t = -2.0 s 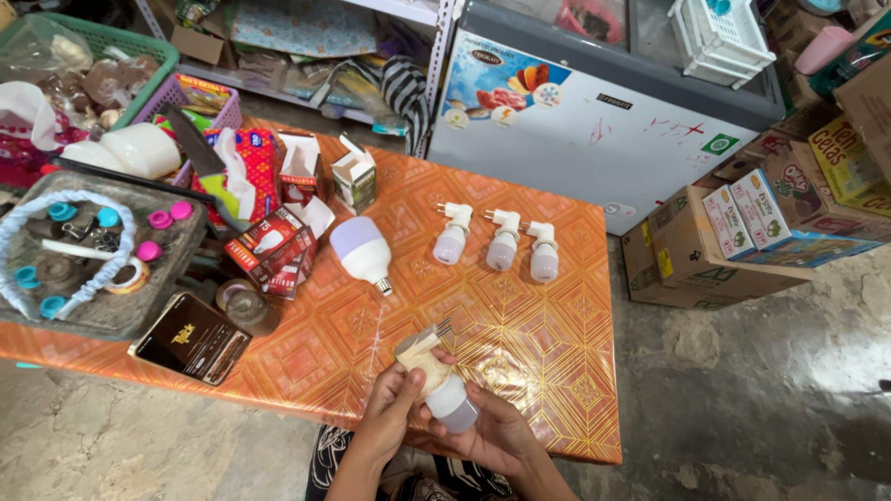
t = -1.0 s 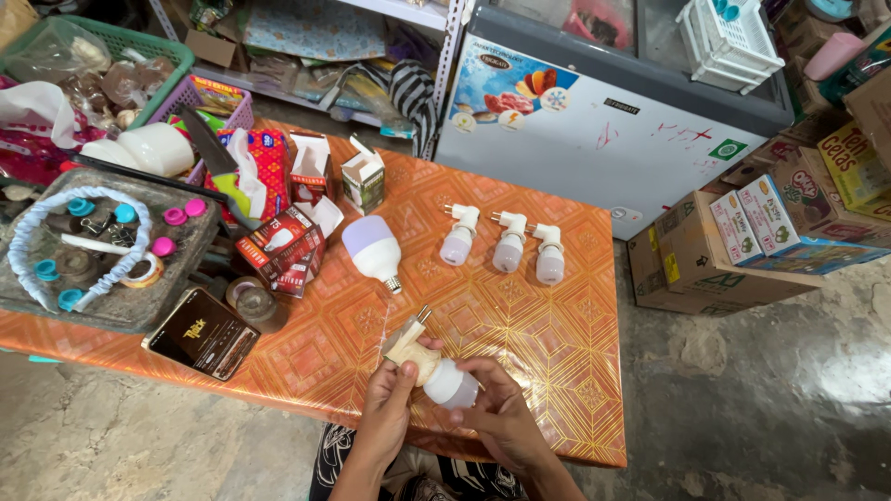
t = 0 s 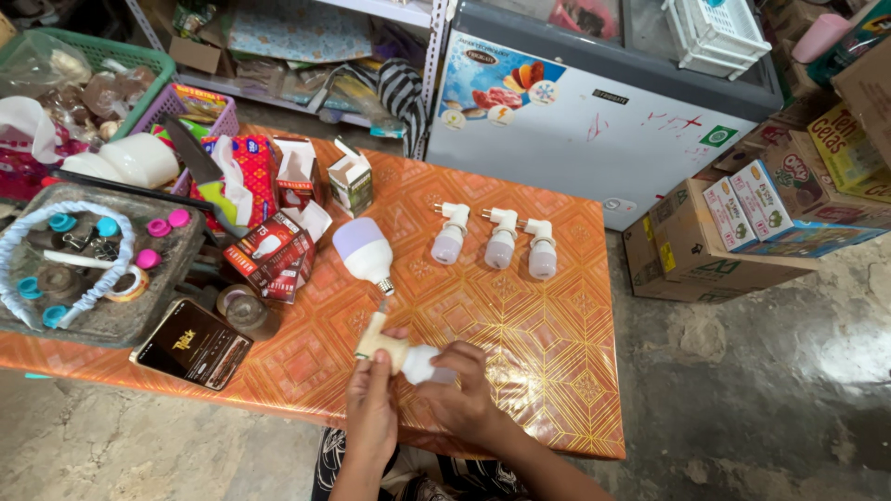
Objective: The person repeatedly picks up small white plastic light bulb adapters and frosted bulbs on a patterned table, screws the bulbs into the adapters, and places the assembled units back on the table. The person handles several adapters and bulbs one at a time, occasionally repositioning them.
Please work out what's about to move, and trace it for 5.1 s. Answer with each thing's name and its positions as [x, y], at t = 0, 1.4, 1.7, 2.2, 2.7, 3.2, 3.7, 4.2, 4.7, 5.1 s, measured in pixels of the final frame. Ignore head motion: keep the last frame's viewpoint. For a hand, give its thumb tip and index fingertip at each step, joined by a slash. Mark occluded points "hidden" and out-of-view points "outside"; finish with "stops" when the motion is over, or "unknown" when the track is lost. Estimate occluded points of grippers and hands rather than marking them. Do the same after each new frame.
cream plug-in bulb adapter: [380, 344] [298, 375] [308, 372] [391, 359] [603, 294] [605, 289] [594, 298] stops
small frosted bulb: [427, 366] [391, 326] stops
white plug-in bulb adapter: [539, 230] [539, 230] [539, 230] [539, 230] [539, 230] [539, 230] [559, 229] [474, 320] [436, 351] [430, 347]
small frosted bulb: [543, 259] [543, 259] [543, 259] [543, 259] [543, 259] [543, 259] [556, 248] [492, 368] [459, 399] [454, 396]
left hand: [381, 351]/[394, 333] [309, 371]/[289, 348] [319, 370]/[301, 344] [403, 375]/[384, 356] [433, 386]/[409, 342] [407, 383]/[389, 347] [408, 385]/[394, 350] [441, 350]/[449, 327] [422, 351]/[444, 336] [414, 350]/[443, 335]
right hand: [423, 384]/[421, 388] [391, 347]/[404, 330] [390, 346]/[401, 321] [404, 382]/[416, 345] [585, 295]/[606, 288] [579, 274]/[604, 263] [545, 242]/[570, 232] [504, 353]/[485, 322] [477, 367]/[436, 380] [474, 376]/[435, 382]

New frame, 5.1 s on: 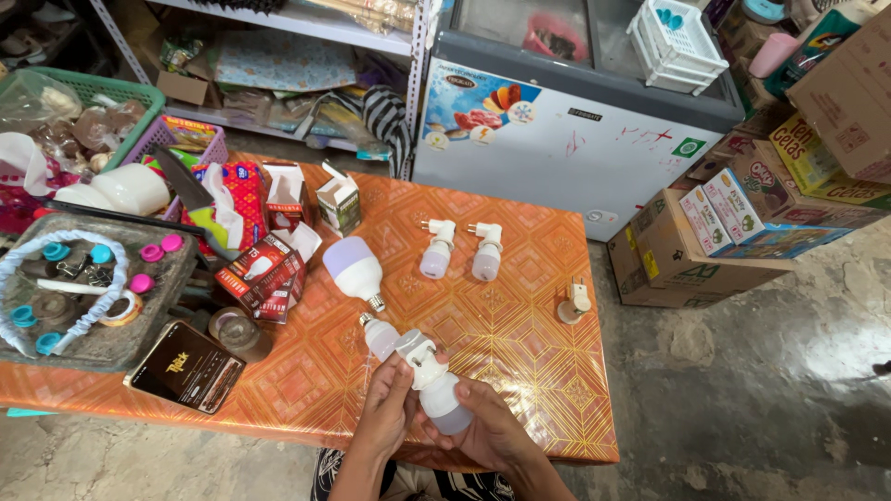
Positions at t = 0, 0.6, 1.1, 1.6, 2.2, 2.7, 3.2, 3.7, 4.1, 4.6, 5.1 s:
white plug-in bulb adapter: [420, 358] [418, 354] [418, 354] [413, 356] [410, 355] [408, 357] [355, 345] [335, 354] [345, 358] [418, 354] [547, 298]
small frosted bulb: [445, 404] [451, 392] [451, 382] [446, 392] [442, 393] [445, 394] [438, 366] [418, 332] [412, 330] [423, 323] [423, 323]
left hand: [405, 360]/[433, 346] [409, 358]/[424, 335] [405, 358]/[420, 336] [400, 360]/[415, 336] [396, 359]/[413, 336] [402, 361]/[403, 334] [361, 354]/[350, 333] [342, 363]/[330, 349] [350, 365]/[338, 350] [428, 376]/[410, 357] [458, 394]/[451, 355]
right hand: [464, 383]/[426, 391] [479, 361]/[427, 381] [455, 392]/[452, 352] [466, 380]/[439, 364] [457, 391]/[435, 364] [441, 405]/[449, 380] [426, 384]/[438, 375] [407, 342]/[421, 319] [407, 340]/[421, 313] [410, 385]/[434, 345] [541, 301]/[549, 281]

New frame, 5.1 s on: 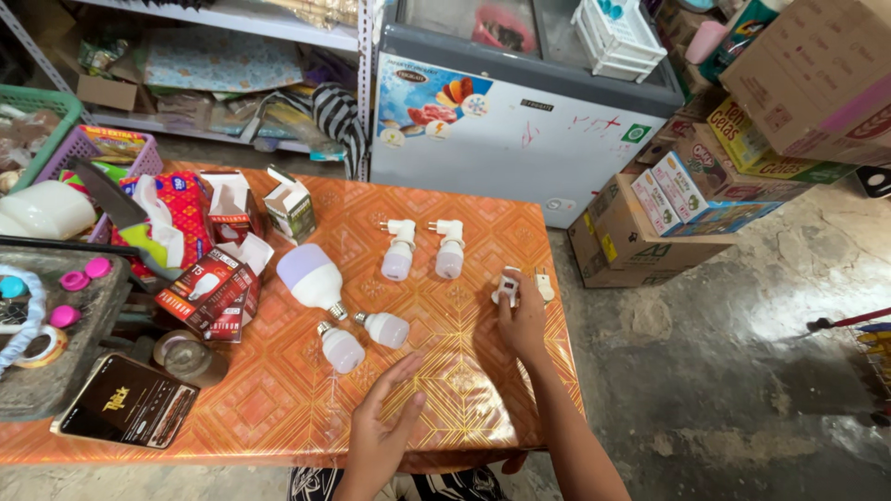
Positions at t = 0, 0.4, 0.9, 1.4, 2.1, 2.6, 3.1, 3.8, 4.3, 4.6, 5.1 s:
white plug-in bulb adapter: [450, 231] [450, 231] [449, 225] [437, 251] [401, 363] [392, 363] [391, 361] [383, 358] [370, 367] [359, 375] [321, 389]
small frosted bulb: [448, 259] [448, 259] [448, 245] [452, 298] [427, 406] [429, 402] [425, 397] [424, 394] [414, 397] [405, 405] [377, 410]
left hand: [423, 394]/[414, 355] [389, 383]/[382, 349] [362, 387]/[356, 353] [365, 377]/[365, 350] [386, 370]/[403, 348] [377, 368]/[396, 342] [375, 370]/[389, 341] [372, 366]/[380, 344] [360, 369]/[367, 356] [349, 375]/[349, 372] [313, 383]/[292, 388]
right hand: [503, 292]/[509, 272] [505, 302]/[515, 284] [434, 243]/[445, 227] [459, 288]/[459, 265] [442, 389]/[404, 395] [446, 369]/[404, 386] [445, 388]/[423, 363] [411, 423]/[422, 376] [401, 416]/[405, 417] [386, 424]/[392, 436] [375, 434]/[375, 447]

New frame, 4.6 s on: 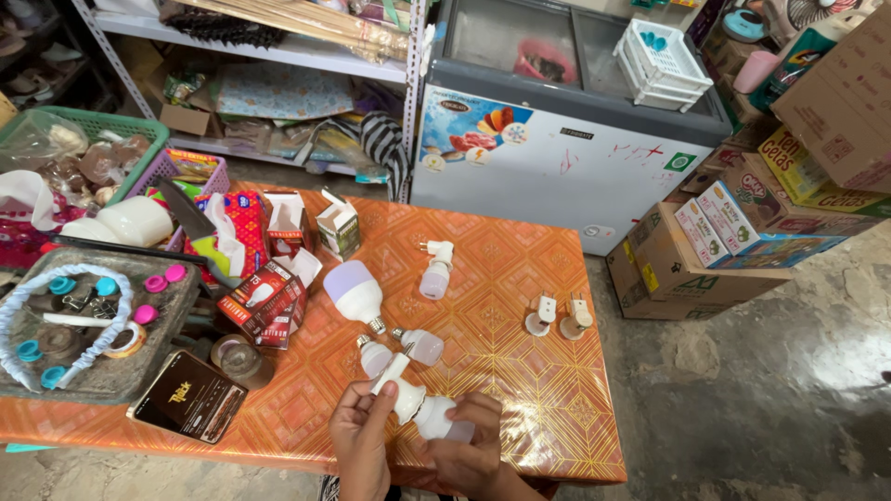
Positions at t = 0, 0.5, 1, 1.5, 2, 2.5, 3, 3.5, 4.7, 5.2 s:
white plug-in bulb adapter: [398, 388] [362, 399] [306, 393] [351, 384] [418, 379] [498, 314] [506, 310] [514, 305] stops
small frosted bulb: [443, 420] [415, 424] [427, 375] stops
white plug-in bulb adapter: [440, 252] [440, 252] [440, 252] [440, 252] [440, 252] [440, 252] [440, 252] [438, 247] [414, 379] [406, 374]
small frosted bulb: [434, 280] [434, 280] [434, 280] [434, 280] [434, 280] [434, 280] [434, 280] [433, 266] [446, 411] [436, 421]
left hand: [389, 387]/[388, 384] [355, 392]/[335, 396] [298, 396]/[284, 395] [347, 388]/[326, 376] [429, 397]/[401, 373] [437, 408]/[418, 381] [384, 412]/[376, 395] [375, 411]/[367, 396] [422, 403]/[424, 368] [403, 396]/[414, 358]
right hand: [423, 438]/[429, 450] [411, 448]/[411, 460] [423, 405]/[423, 396] [420, 405]/[424, 382] [434, 406]/[436, 372] [487, 326]/[503, 297] [497, 294]/[514, 275] [423, 264]/[452, 246] [438, 427]/[434, 382] [457, 404]/[415, 392]

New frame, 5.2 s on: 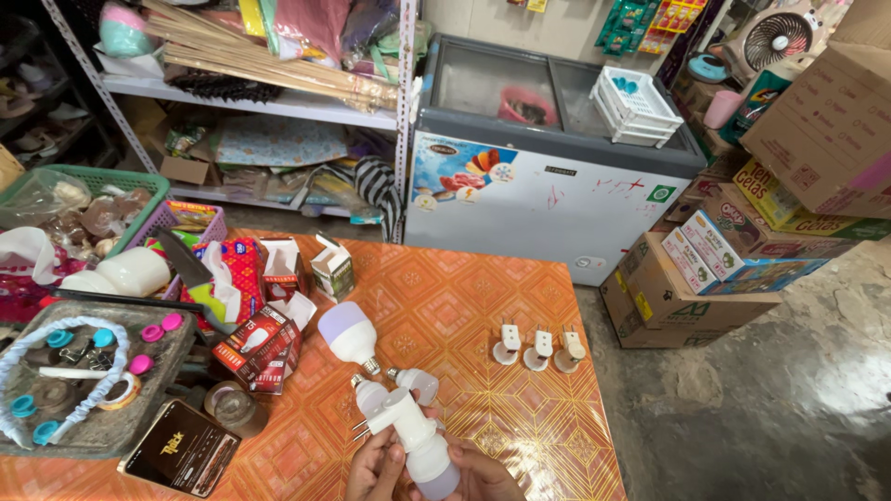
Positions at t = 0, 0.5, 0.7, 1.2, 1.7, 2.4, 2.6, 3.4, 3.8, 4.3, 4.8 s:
white plug-in bulb adapter: [401, 419] [396, 417] [393, 417] [393, 419] [389, 419] [387, 423] [387, 423] [338, 422] [363, 424] [427, 427] [547, 286]
small frosted bulb: [433, 468] [428, 464] [426, 467] [428, 466] [425, 461] [424, 462] [425, 460] [459, 383] [455, 387] [447, 387] [447, 387]
left hand: [399, 442]/[411, 402] [395, 442]/[404, 400] [393, 442]/[404, 401] [396, 442]/[400, 402] [393, 444]/[395, 402] [392, 444]/[388, 406] [394, 445]/[386, 409] [359, 442]/[335, 413] [378, 448]/[364, 419] [418, 446]/[433, 428] [404, 471]/[411, 442]
right hand: [454, 448]/[412, 438] [452, 436]/[409, 432] [450, 450]/[412, 433] [452, 440]/[406, 441] [446, 441]/[406, 432] [433, 468]/[424, 429] [413, 485]/[431, 431] [447, 392]/[468, 372] [444, 393]/[466, 370] [439, 429]/[426, 401] [542, 286]/[558, 265]

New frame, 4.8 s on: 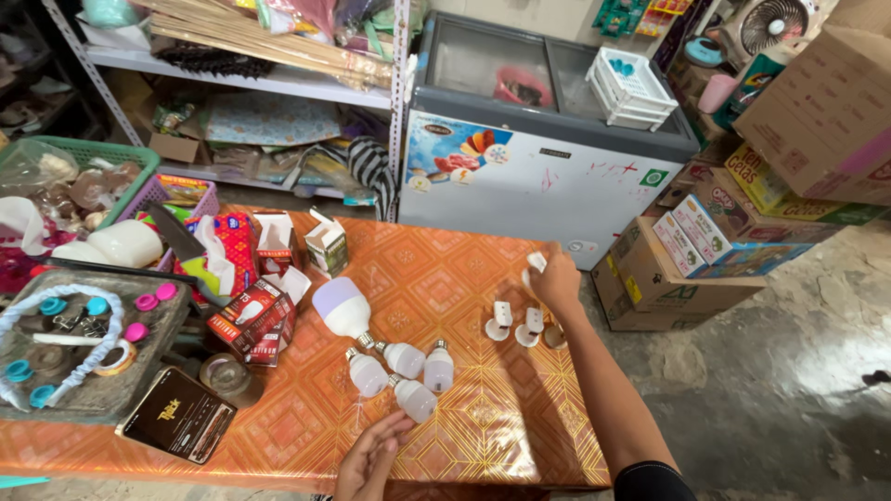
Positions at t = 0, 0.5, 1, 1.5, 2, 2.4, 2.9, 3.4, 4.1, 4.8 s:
cream plug-in bulb adapter: [553, 335] [553, 335] [553, 335] [553, 335] [553, 335] [580, 340] [505, 345] [439, 370] [444, 356] [443, 358]
white plug-in bulb adapter: [536, 266] [538, 287] stops
large white and lavender bulb: [343, 309] [343, 309] [345, 319] [477, 358] [607, 428] [636, 449] [550, 404] [489, 415] [467, 422] [465, 424]
left hand: [393, 441]/[400, 414] [345, 352]/[344, 327] [330, 323]/[365, 293] [479, 394]/[480, 323] [539, 362]/[570, 328] [573, 340]/[583, 338] [487, 360]/[496, 324] [428, 383]/[440, 334] [430, 350]/[445, 319] [434, 343]/[444, 313]
right hand: [532, 266]/[548, 246] [533, 284]/[556, 261] [561, 353]/[584, 334] [494, 399]/[508, 339] [608, 459]/[625, 403] [628, 477]/[651, 427] [537, 442]/[571, 383] [470, 455]/[510, 389] [484, 445]/[485, 395] [476, 450]/[486, 394]

